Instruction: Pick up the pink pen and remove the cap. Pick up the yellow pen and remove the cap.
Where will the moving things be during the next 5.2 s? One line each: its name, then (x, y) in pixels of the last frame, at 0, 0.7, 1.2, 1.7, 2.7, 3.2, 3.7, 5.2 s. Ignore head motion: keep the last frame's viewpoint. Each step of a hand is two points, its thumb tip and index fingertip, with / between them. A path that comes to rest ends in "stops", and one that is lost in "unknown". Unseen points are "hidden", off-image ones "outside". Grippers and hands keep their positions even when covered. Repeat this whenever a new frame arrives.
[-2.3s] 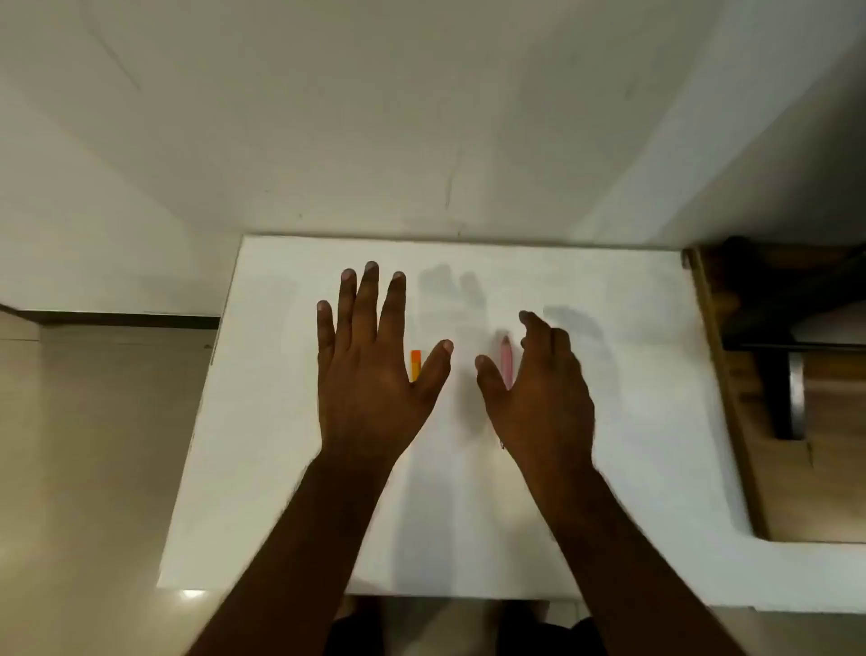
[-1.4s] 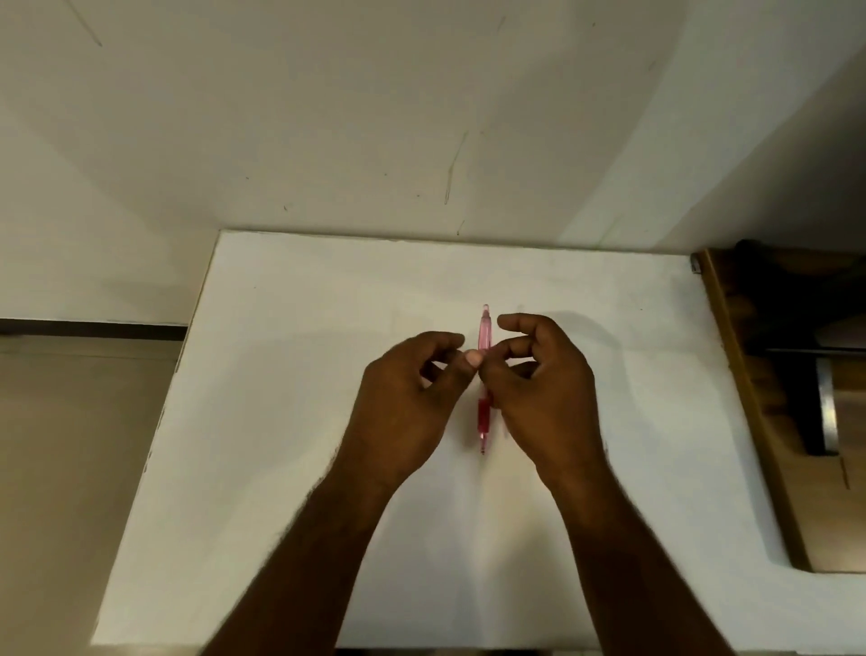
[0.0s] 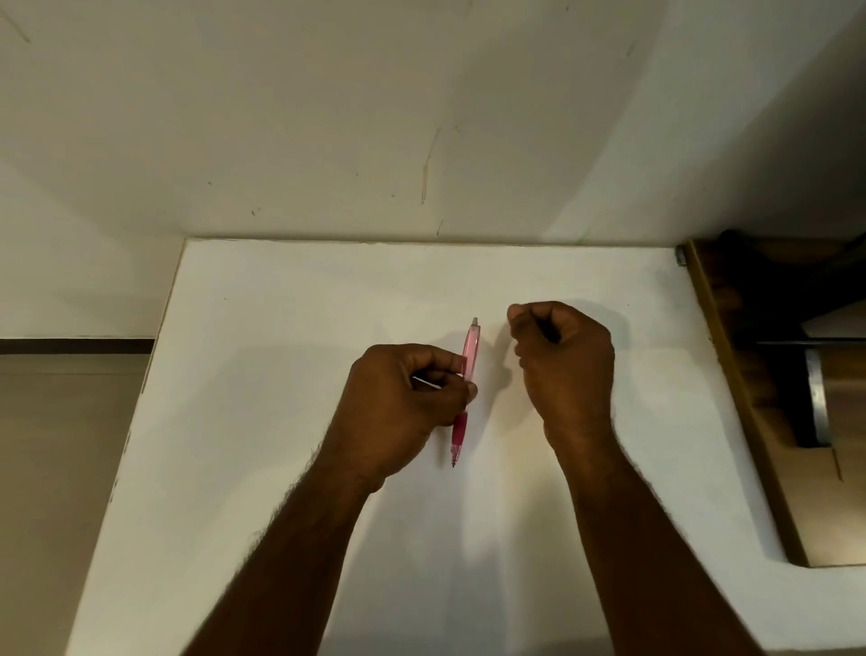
pink mechanical pencil: (464, 391) (474, 394) (476, 403) (473, 396) (471, 402) stops
small grey eraser plug: (475, 321) hidden hidden hidden (529, 339) stops
yellow lead refill tube: hidden hidden hidden hidden (392, 400) (396, 391) (428, 396) (392, 379)
left hand: (475, 384)/(466, 369) (484, 386)/(476, 371) (489, 396)/(478, 380) (482, 387)/(471, 374) (410, 407)/(383, 396) (406, 391)/(391, 395) (452, 398)/(434, 394) (423, 378)/(424, 354)
right hand: (518, 306)/(513, 318) (490, 313)/(483, 330) (522, 305)/(518, 321) (544, 326)/(537, 330) (464, 409)/(475, 401) (464, 383)/(484, 372) (454, 347)/(459, 344) (442, 357)/(431, 349)

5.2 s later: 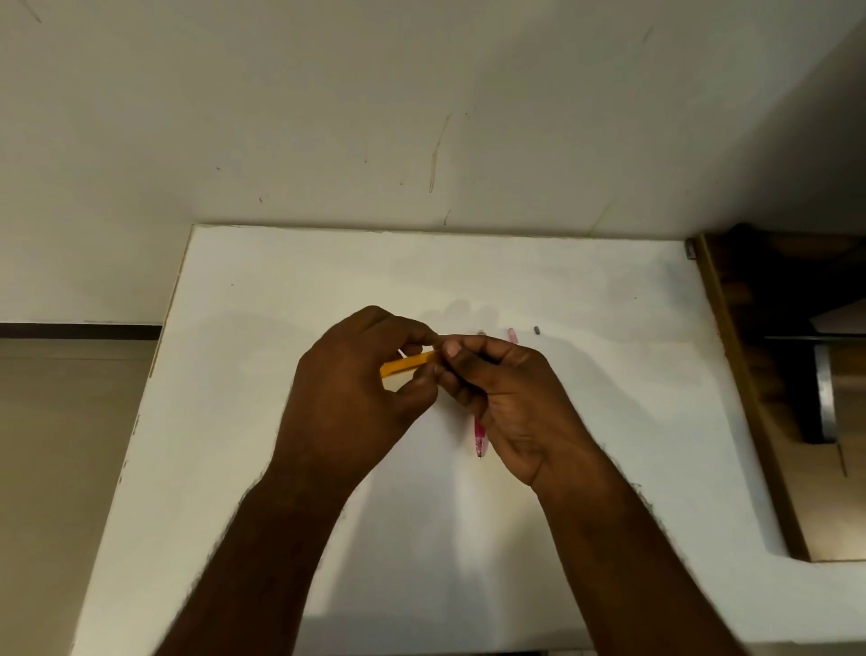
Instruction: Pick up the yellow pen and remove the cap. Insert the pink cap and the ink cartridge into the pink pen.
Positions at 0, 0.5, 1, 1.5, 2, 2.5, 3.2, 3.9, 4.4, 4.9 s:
pink mechanical pencil: (480, 425) (480, 425) (480, 425) (480, 425) (480, 425) (480, 425) (480, 425) (472, 360) (463, 375) (482, 354)
yellow lead refill tube: (401, 365) (410, 365) (412, 359) (417, 362) (414, 366) (426, 366) stops
thin black pencil lead: hidden hidden hidden (456, 334) (506, 313) (476, 335) (511, 325) (546, 316) (534, 317) (552, 293)
left hand: (430, 366)/(432, 342) (431, 369)/(430, 321) (433, 366)/(429, 313) (436, 364)/(429, 313) (423, 365)/(415, 327) (461, 357)/(434, 320) (479, 359)/(466, 351) (491, 382)/(460, 393) (463, 382)/(440, 372) (465, 359)/(466, 348)
right hand: (449, 346)/(438, 338) (459, 335)/(446, 328) (470, 329)/(474, 309) (470, 322)/(485, 294) (544, 299)/(571, 279) (512, 310)/(536, 287) (493, 332)/(487, 337) (568, 310)/(559, 309) (557, 311)/(549, 310) (574, 284)/(562, 293)

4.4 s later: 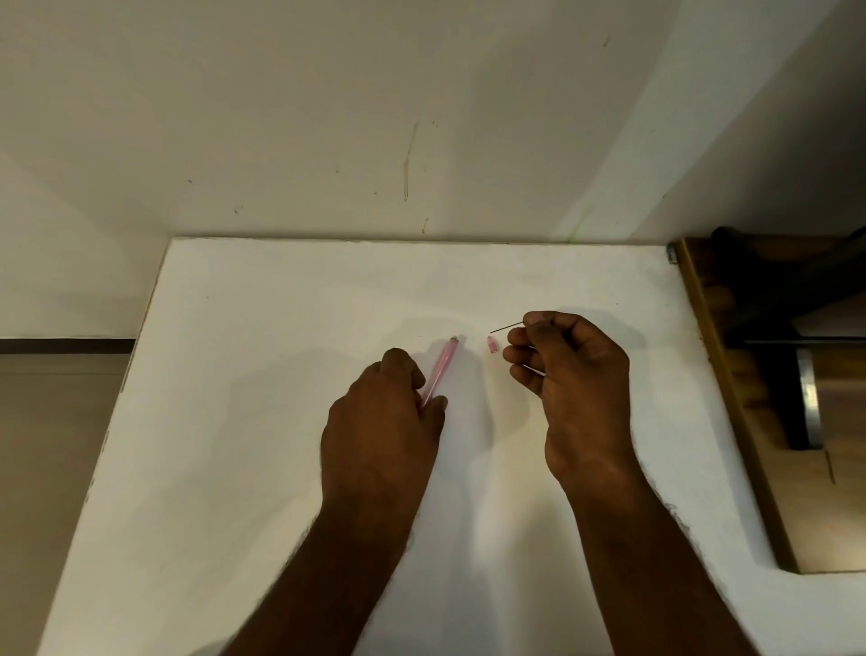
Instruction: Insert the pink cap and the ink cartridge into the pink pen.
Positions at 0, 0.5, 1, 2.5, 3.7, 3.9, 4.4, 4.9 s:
pink mechanical pencil: (430, 387) (437, 368) (432, 344) (425, 343) (431, 344) (431, 346) stops
small grey eraser plug: hidden hidden hidden (518, 337) (490, 315) (487, 321) (477, 340) (481, 333)
thin black pencil lead: (511, 326) (526, 301) (512, 299) hidden hidden hidden hidden hidden
left hand: (441, 392)/(417, 383) (439, 369)/(440, 358) (422, 355)/(420, 339) (417, 351)/(425, 330) (419, 352)/(424, 331) (417, 354)/(424, 332) (396, 360)/(412, 336) (408, 361)/(419, 342)
right hand: (534, 319)/(526, 319) (548, 292)/(536, 301) (539, 290)/(525, 295) (528, 338)/(525, 326) (496, 324)/(533, 299) (494, 327)/(531, 304) (492, 333)/(503, 325) (488, 345)/(501, 320)

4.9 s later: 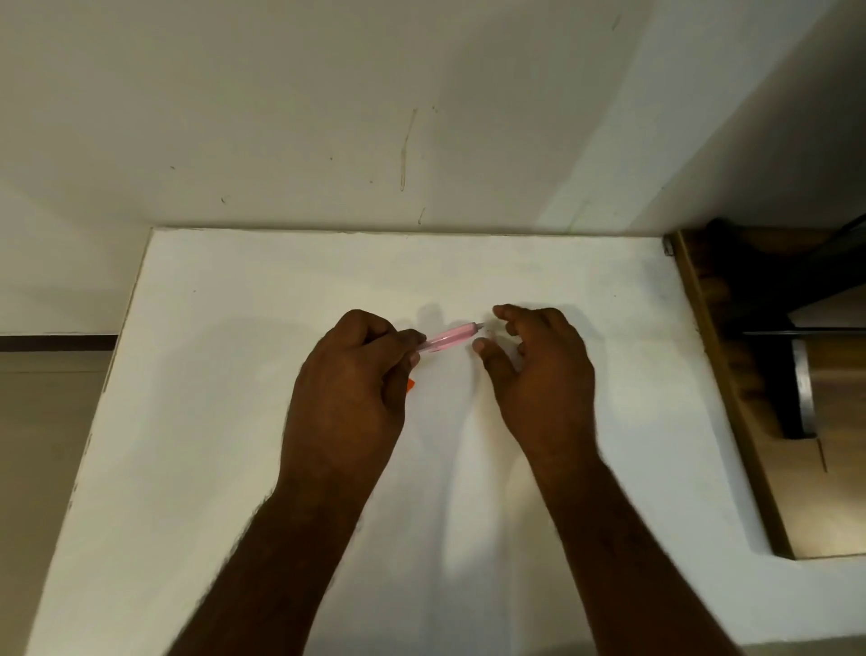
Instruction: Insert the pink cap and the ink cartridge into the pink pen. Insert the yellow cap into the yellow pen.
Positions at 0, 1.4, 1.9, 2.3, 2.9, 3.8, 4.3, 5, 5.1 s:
pink mechanical pencil: (425, 346) (426, 349) (449, 338) (473, 378) (473, 396) (473, 396) (473, 396) (470, 386) (471, 386)
small translucent pink cap: hidden (479, 317) (486, 280) (474, 305) (465, 320) hidden hidden (465, 321) (459, 322)
yellow lead refill tube: (388, 376) (388, 376) (388, 376) (388, 376) (388, 376) (407, 363) (406, 365) (396, 378) (392, 367)
small orange cap: (410, 384) (410, 384) (410, 384) (410, 384) (405, 381) (445, 333) (440, 337) (397, 353) (391, 352)
left hand: (404, 356)/(415, 336) (412, 359)/(423, 341) (434, 348)/(445, 331) (371, 328)/(380, 314) (367, 346)/(365, 334) (420, 363)/(415, 350) (416, 369)/(415, 355) (410, 368)/(378, 347) (415, 366)/(377, 345)
right hand: (484, 338)/(497, 312) (491, 320)/(482, 301) (474, 317)/(483, 266) (466, 335)/(479, 317) (404, 372)/(420, 362) (454, 333)/(456, 323) (448, 338)/(447, 331) (449, 355)/(475, 331) (453, 355)/(474, 339)

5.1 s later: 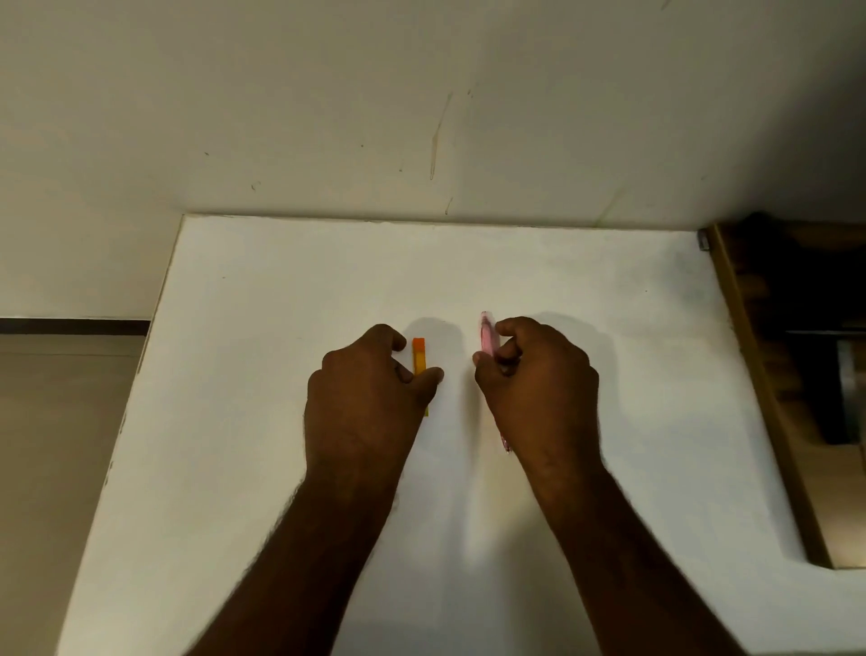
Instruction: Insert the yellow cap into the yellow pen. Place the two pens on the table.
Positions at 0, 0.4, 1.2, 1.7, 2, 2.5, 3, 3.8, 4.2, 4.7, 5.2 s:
pink mechanical pencil: (495, 380) (555, 313) (567, 326) (560, 326) (564, 327) (552, 331) (554, 329) (557, 330) (553, 331) (550, 328) (540, 335)
small translucent pink cap: (484, 315) (617, 253) (641, 283) (633, 282) (640, 282) (617, 289) (624, 281) (627, 286) (621, 288) (617, 279) (596, 290)
left hand: (440, 358)/(402, 337) (432, 321)/(409, 320) (445, 326)/(424, 317) (441, 338)/(421, 317) (444, 342)/(422, 316) (439, 336)/(422, 312) (441, 335)/(425, 313) (437, 345)/(418, 318) (437, 360)/(418, 328) (435, 356)/(418, 325) (438, 347)/(421, 317)
right hand: (477, 349)/(499, 333) (581, 284)/(564, 278) (636, 274)/(598, 319) (631, 270)/(586, 319) (638, 271)/(592, 323) (616, 269)/(579, 327) (625, 268)/(574, 327) (623, 270)/(582, 324) (619, 272)/(586, 323) (619, 271)/(569, 325) (593, 272)/(550, 329)

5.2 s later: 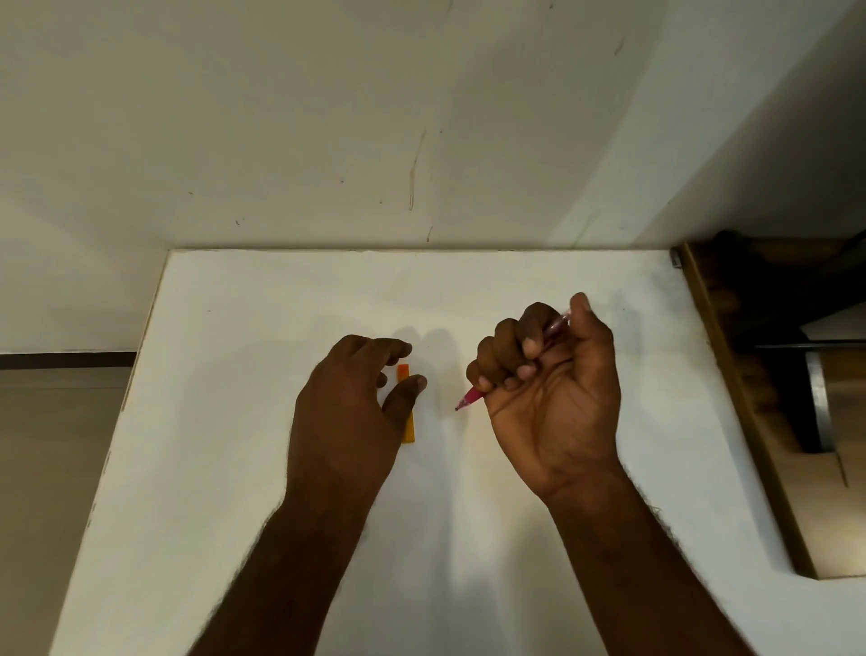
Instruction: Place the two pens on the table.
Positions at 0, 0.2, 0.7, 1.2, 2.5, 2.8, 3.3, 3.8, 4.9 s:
pink mechanical pencil: (516, 361) (516, 357) (515, 360) (521, 356) (524, 356) (529, 353) (535, 352) (544, 369) (543, 338)
small translucent pink cap: (567, 317) (572, 307) (568, 314) (578, 310) (585, 313) (592, 311) (603, 305) (627, 323) (622, 285)
left hand: (421, 374)/(404, 344) (422, 373)/(405, 343) (423, 375)/(406, 345) (423, 379)/(411, 350) (421, 380)/(409, 353) (423, 376)/(410, 346) (419, 357)/(405, 331) (378, 344)/(370, 323) (403, 332)/(397, 305)
right hand: (564, 298)/(525, 355) (573, 296)/(523, 353) (562, 302)/(529, 354) (574, 299)/(537, 348) (583, 300)/(538, 348) (590, 300)/(548, 350) (598, 297)/(554, 344) (620, 309)/(571, 362) (620, 268)/(572, 323)

